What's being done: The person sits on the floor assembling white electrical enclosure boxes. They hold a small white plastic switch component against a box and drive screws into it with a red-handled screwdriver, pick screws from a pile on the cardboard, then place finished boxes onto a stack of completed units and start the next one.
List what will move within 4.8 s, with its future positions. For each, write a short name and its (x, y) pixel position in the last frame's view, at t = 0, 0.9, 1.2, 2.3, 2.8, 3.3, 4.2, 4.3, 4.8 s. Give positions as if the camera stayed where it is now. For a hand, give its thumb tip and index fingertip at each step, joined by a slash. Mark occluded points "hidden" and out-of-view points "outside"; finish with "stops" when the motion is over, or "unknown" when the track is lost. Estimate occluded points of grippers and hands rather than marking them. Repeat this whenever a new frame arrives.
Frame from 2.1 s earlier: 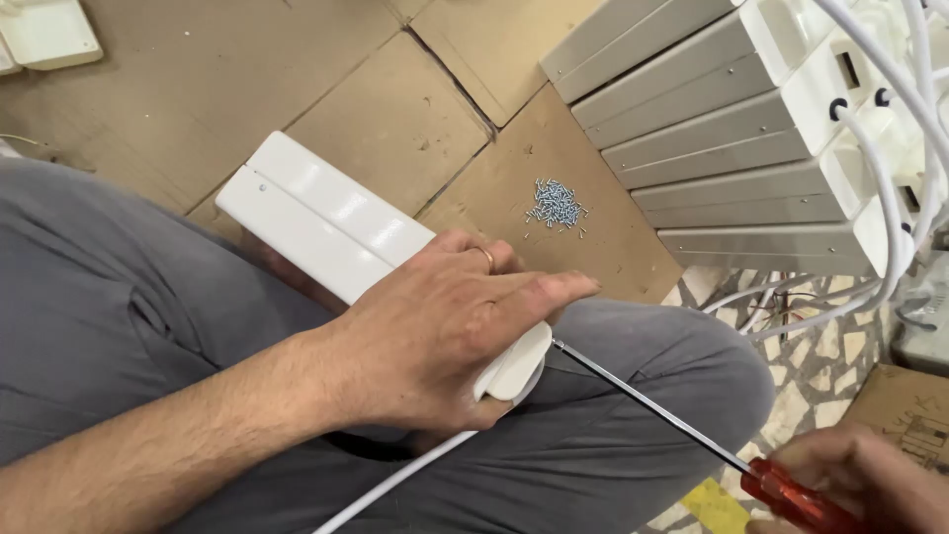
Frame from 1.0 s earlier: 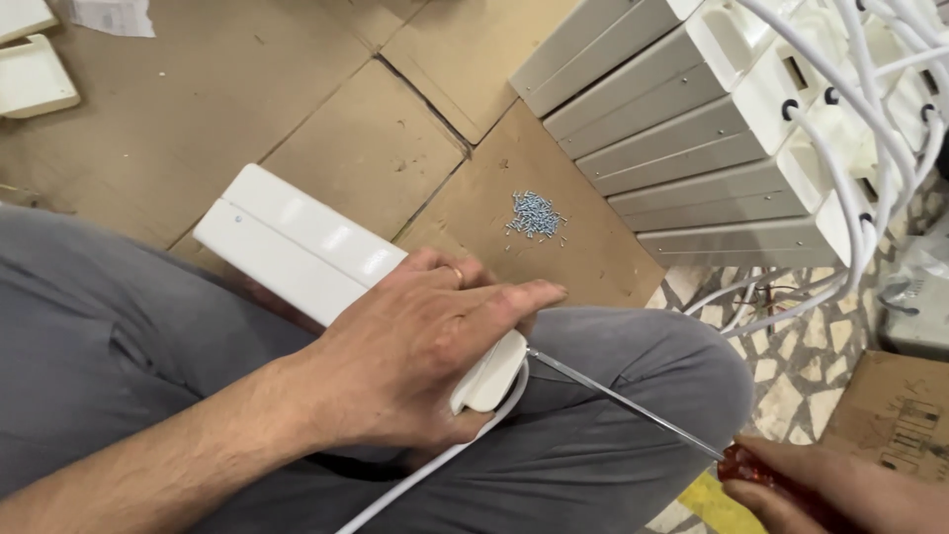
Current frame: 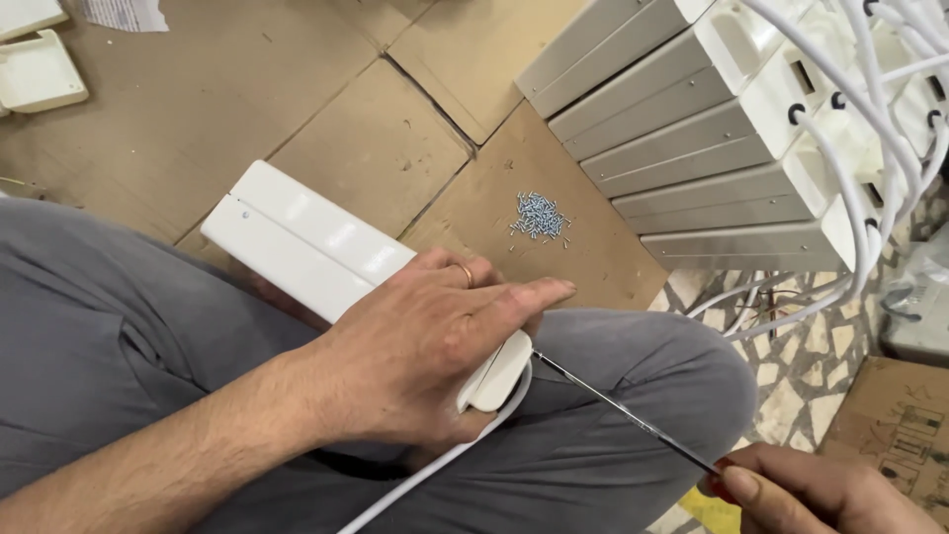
red-handled screwdriver: (690, 457) (704, 442) (713, 440) (691, 448) (697, 442) (705, 437) (704, 422) (695, 426) (697, 438)
right hand: (740, 496)/(731, 485) (762, 478)/(755, 456) (752, 468)/(752, 436) (746, 479)/(734, 482) (730, 480)/(731, 468) (740, 468)/(756, 424) (740, 462)/(749, 438) (728, 470)/(752, 420) (743, 450)/(745, 431)

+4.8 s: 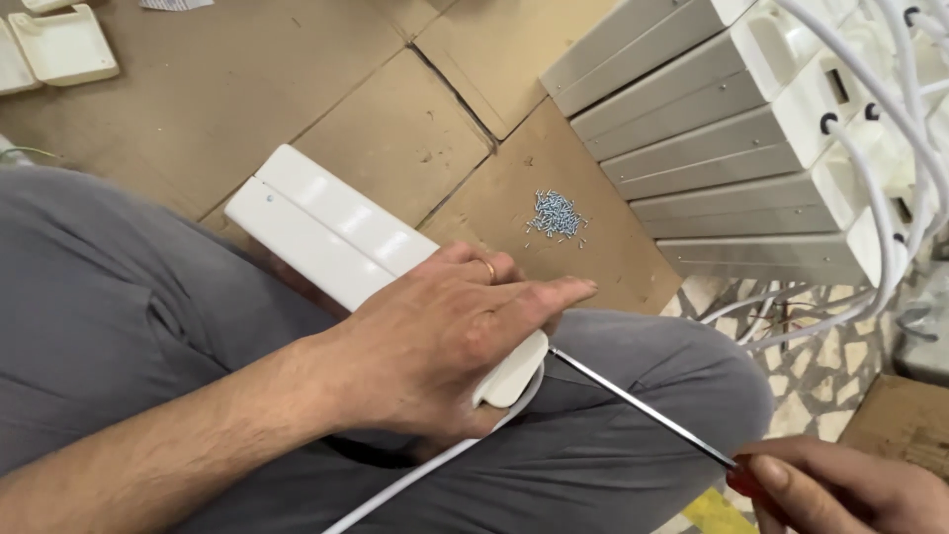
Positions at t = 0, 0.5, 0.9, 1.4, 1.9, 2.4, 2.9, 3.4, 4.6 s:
white enclosure box with cover and cable: (375, 268) (361, 277) (371, 277) (401, 279) (414, 277) stops
red-handled screwdriver: (709, 451) (686, 465) (688, 471) (672, 466) (815, 269) (797, 254) (685, 330) (638, 398) (668, 408)
small silver screw: hidden hidden hidden hidden hidden hidden (617, 181) (615, 289) (609, 295)
left hand: (502, 398)/(584, 278) (489, 415)/(575, 289) (505, 424)/(593, 294) (539, 447)/(621, 269) (538, 170)/(542, 166) (544, 183)/(538, 173) (610, 179)/(616, 168) (605, 269)/(605, 282) (604, 282)/(590, 293)
right hand: (756, 465)/(758, 446) (739, 489)/(741, 474) (724, 504)/(730, 488) (807, 454)/(810, 452) (768, 319)/(771, 301) (757, 305)/(767, 295) (698, 386)/(720, 350) (674, 447)/(676, 399) (693, 464)/(707, 410)

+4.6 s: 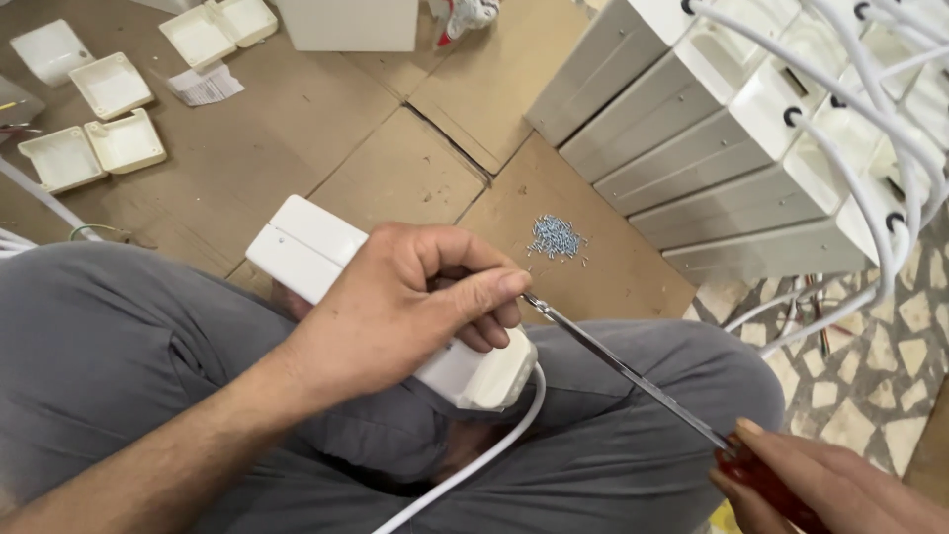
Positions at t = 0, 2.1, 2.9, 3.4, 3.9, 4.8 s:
white enclosure box with cover and cable: (385, 304) (392, 291) (399, 288) (381, 266) (377, 268) (369, 293)
red-handled screwdriver: (694, 423) (680, 404) hidden hidden (699, 473) (692, 516)
small silver screw: (526, 297) (533, 272) hidden hidden (481, 373) (529, 418)
left hand: (511, 284)/(514, 299) (397, 322)/(456, 217) (410, 309)/(459, 212) (435, 323)/(476, 241) (440, 338)/(474, 260) (470, 331)/(451, 283)
right hand: (732, 486)/(738, 421) (734, 493)/(741, 443) unknown

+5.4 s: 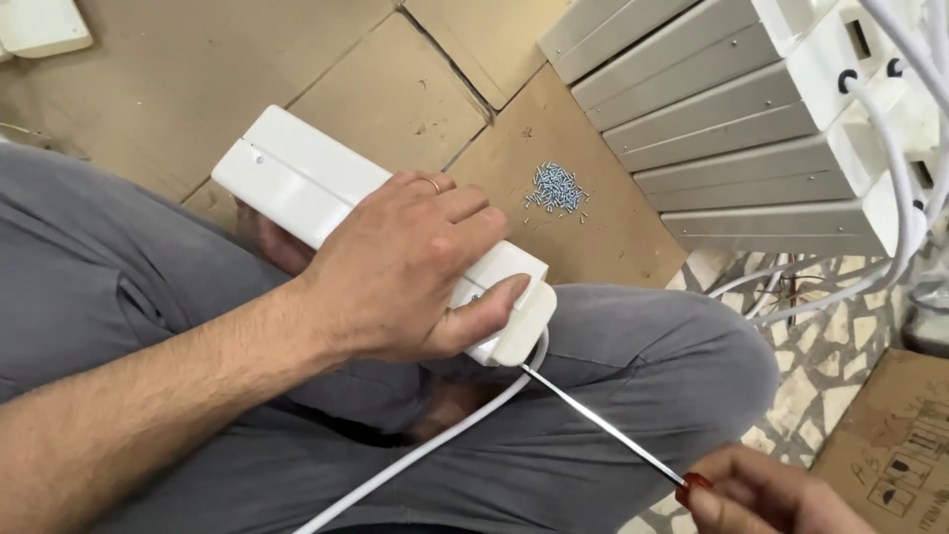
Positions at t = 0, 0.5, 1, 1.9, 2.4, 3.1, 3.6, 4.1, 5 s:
white enclosure box with cover and cable: (378, 237) (383, 240) (391, 249) (392, 243) (401, 235) (481, 247) (463, 239) (453, 228) (441, 224)
red-handled screwdriver: (660, 467) (661, 467) (664, 477) (659, 467) (658, 470) (671, 451) (666, 433) (674, 440) (653, 440)
small silver screw: (525, 366) (524, 369) (529, 382) (521, 377) (524, 371) (533, 354) (531, 349) (535, 348) (520, 348)
left hand: (519, 293)/(481, 253) (514, 291)/(473, 258) (522, 300)/(488, 262) (517, 297)/(479, 265) (525, 292)/(486, 257) (545, 374)/(588, 239) (526, 360)/(580, 238) (528, 351)/(580, 241) (519, 350)/(574, 238)
right hand: (710, 515)/(713, 485) (724, 503)/(712, 482) (710, 503)/(702, 484) (747, 498)/(735, 478) (708, 514)/(719, 480) (700, 500)/(702, 450) (699, 489)/(701, 442) (696, 498)/(701, 459) (684, 487)/(694, 449)

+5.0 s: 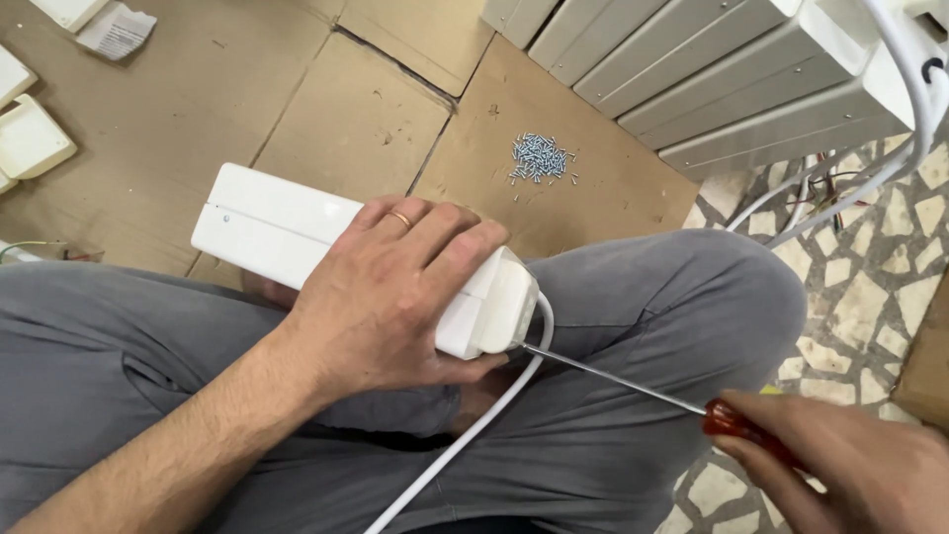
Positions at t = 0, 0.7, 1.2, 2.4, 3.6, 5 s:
white enclosure box with cover and cable: (363, 258) (356, 259) (355, 262) (338, 268) (343, 297) (168, 77)
red-handled screwdriver: (682, 405) (675, 410) (678, 405) (728, 356) (724, 356) (519, 147)
left hand: (491, 353)/(497, 229) (484, 352)/(493, 229) (480, 357)/(488, 230) (479, 361)/(483, 239) (463, 389)/(475, 255) (245, 164)/outside
right hand: (729, 449)/(729, 405) (734, 445)/(728, 415) (714, 439)/(721, 405) (772, 402)/(764, 344) (775, 368)/(774, 370) (540, 180)/(538, 172)

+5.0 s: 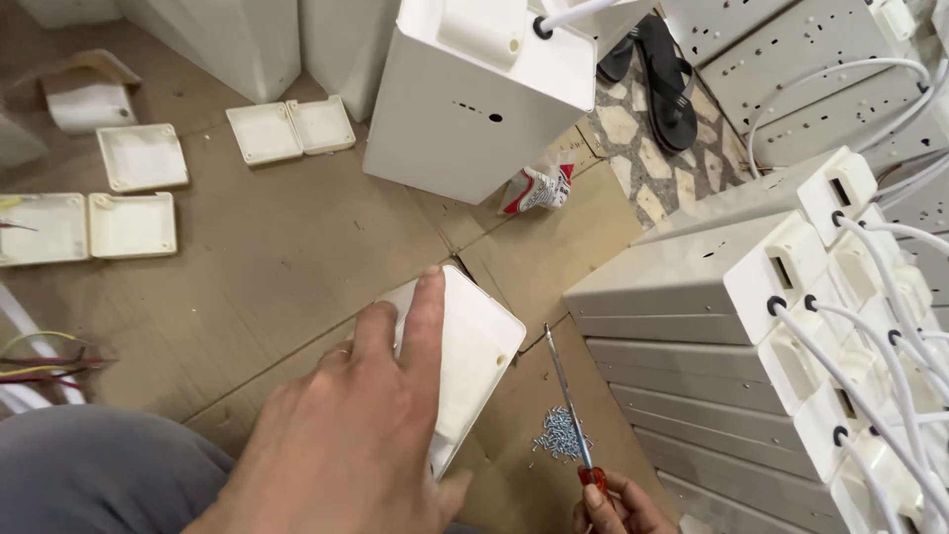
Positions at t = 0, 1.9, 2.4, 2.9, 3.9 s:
white enclosure box with cover and cable: (430, 378) (374, 308) (376, 337) (377, 366) (503, 437)
red-handled screwdriver: (580, 441) hidden (570, 497) (602, 501) (655, 496)
left hand: (447, 479)/(418, 267) (361, 359)/(333, 185) unknown

